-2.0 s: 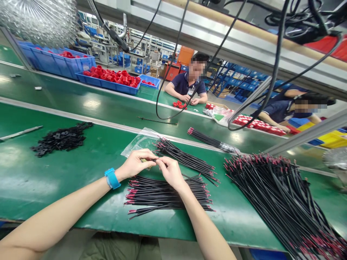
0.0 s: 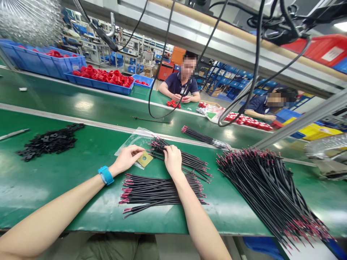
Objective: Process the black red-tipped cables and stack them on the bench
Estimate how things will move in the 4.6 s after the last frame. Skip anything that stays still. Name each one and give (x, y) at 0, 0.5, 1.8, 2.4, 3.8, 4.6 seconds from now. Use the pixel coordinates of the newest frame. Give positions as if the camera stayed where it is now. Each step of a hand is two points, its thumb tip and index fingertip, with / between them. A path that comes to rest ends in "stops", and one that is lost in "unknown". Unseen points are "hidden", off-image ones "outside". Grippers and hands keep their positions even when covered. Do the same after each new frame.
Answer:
left hand: (142, 153)/(145, 152) (143, 154)/(145, 154) (139, 146)/(140, 140) (88, 133)/(82, 134) (110, 135)/(108, 134) (128, 139)/(130, 136)
right hand: (166, 150)/(165, 149) (166, 149)/(164, 149) (162, 151)/(160, 149) (140, 186)/(145, 179) (150, 165)/(148, 165) (154, 157)/(152, 159)

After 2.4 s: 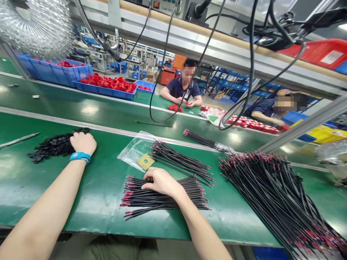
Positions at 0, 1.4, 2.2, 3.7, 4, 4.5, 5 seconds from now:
small black plastic clip: hidden hidden (131, 141) (144, 152) (144, 153) (148, 160) (148, 157)
left hand: (93, 137)/(87, 138) (113, 138)/(112, 138) (129, 143)/(132, 139) (143, 153)/(147, 150) (144, 154)/(147, 151) (148, 160)/(152, 158) (146, 159)/(147, 141)
right hand: (141, 189)/(146, 183) (151, 169)/(149, 168) (154, 160)/(153, 163) (153, 161)/(151, 162) (154, 160)/(151, 162) (153, 161)/(151, 165) (151, 160)/(149, 162)

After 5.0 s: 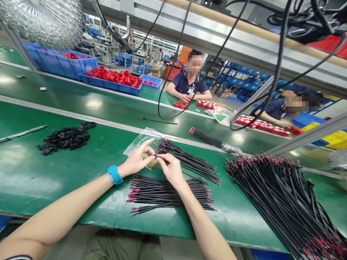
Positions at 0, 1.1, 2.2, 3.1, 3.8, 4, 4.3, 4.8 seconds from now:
black red-tipped cable: (184, 173) (196, 166) hidden hidden hidden hidden hidden hidden
black red-tipped cable: hidden hidden (185, 169) (186, 174) (187, 176) (187, 175) (185, 175) (184, 178)
small black plastic clip: hidden hidden hidden (143, 143) (150, 149) (153, 154) (155, 156) (155, 158)
left hand: (154, 157)/(155, 139) (106, 129)/(98, 122) (113, 132)/(113, 130) (143, 143)/(144, 140) (150, 150)/(153, 147) (152, 155)/(155, 151) (154, 157)/(158, 149) (154, 159)/(160, 148)
right hand: (158, 158)/(156, 160) (176, 152)/(174, 150) (161, 164)/(156, 161) (161, 159)/(158, 161) (162, 158)/(158, 160) (161, 159)/(158, 159) (160, 160)/(157, 161) (158, 158)/(155, 164)

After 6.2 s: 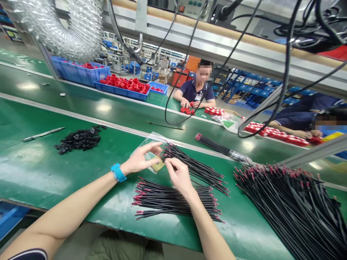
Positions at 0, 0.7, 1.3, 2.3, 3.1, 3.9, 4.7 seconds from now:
black red-tipped cable: (192, 180) (202, 167) hidden hidden hidden hidden hidden
left hand: (156, 156)/(160, 141) (104, 135)/(104, 136) (129, 139)/(126, 139) (129, 142)/(129, 142) (157, 157)/(159, 155) (157, 159)/(160, 157) (162, 163)/(162, 162)
right hand: (167, 161)/(164, 162) (178, 152)/(176, 151) (157, 190)/(159, 188) (164, 167)/(163, 167) (167, 164)/(164, 164) (167, 164)/(165, 162) (164, 164)/(161, 165)

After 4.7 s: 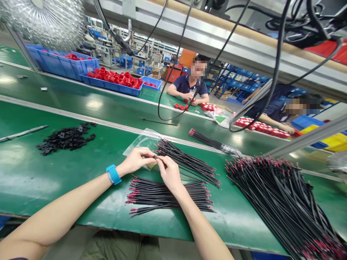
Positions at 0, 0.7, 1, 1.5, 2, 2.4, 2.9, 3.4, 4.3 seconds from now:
black red-tipped cable: (184, 174) (185, 176) (198, 169) (192, 161) (189, 166) (184, 169) (183, 168) (192, 163) hidden
small black plastic clip: (155, 157) (155, 160) (166, 151) (162, 151) (158, 151) (155, 151) (155, 154) hidden hidden
left hand: (156, 160)/(156, 159) (157, 164)/(159, 160) (155, 159)/(156, 154) (151, 152)/(151, 154) (150, 153)/(150, 155) (154, 155)/(154, 150) (154, 155)/(155, 152) (98, 133)/(94, 134) (118, 135)/(119, 133)
right hand: (158, 161)/(155, 162) (158, 162)/(155, 164) (170, 154)/(168, 154) (168, 147)/(168, 147) (167, 151)/(167, 151) (159, 154)/(157, 153) (159, 155)/(156, 155) (172, 150)/(171, 150) (151, 187)/(154, 183)

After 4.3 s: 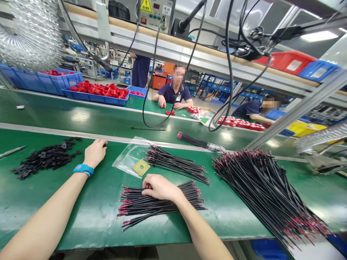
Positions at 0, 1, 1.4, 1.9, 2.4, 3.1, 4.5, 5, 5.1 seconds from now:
black red-tipped cable: hidden (175, 174) (173, 177) (175, 178) (175, 178) (174, 179) (173, 180) (179, 166) (179, 165)
small black plastic clip: hidden hidden hidden (140, 158) (139, 158) (141, 162) (144, 167) (154, 153) hidden
left hand: (106, 146)/(107, 144) (104, 149)/(105, 152) (109, 149)/(110, 149) (139, 159)/(142, 157) (138, 159)/(142, 157) (140, 164)/(142, 162) (144, 171)/(147, 153) (126, 149)/(126, 148) (114, 144)/(114, 144)
right hand: (143, 194)/(146, 190) (149, 169)/(151, 172) (148, 173)/(148, 175) (151, 165)/(149, 167) (152, 164)/(149, 168) (150, 167)/(146, 166) (148, 168)/(145, 172) (159, 156)/(156, 153) (159, 156)/(157, 153)

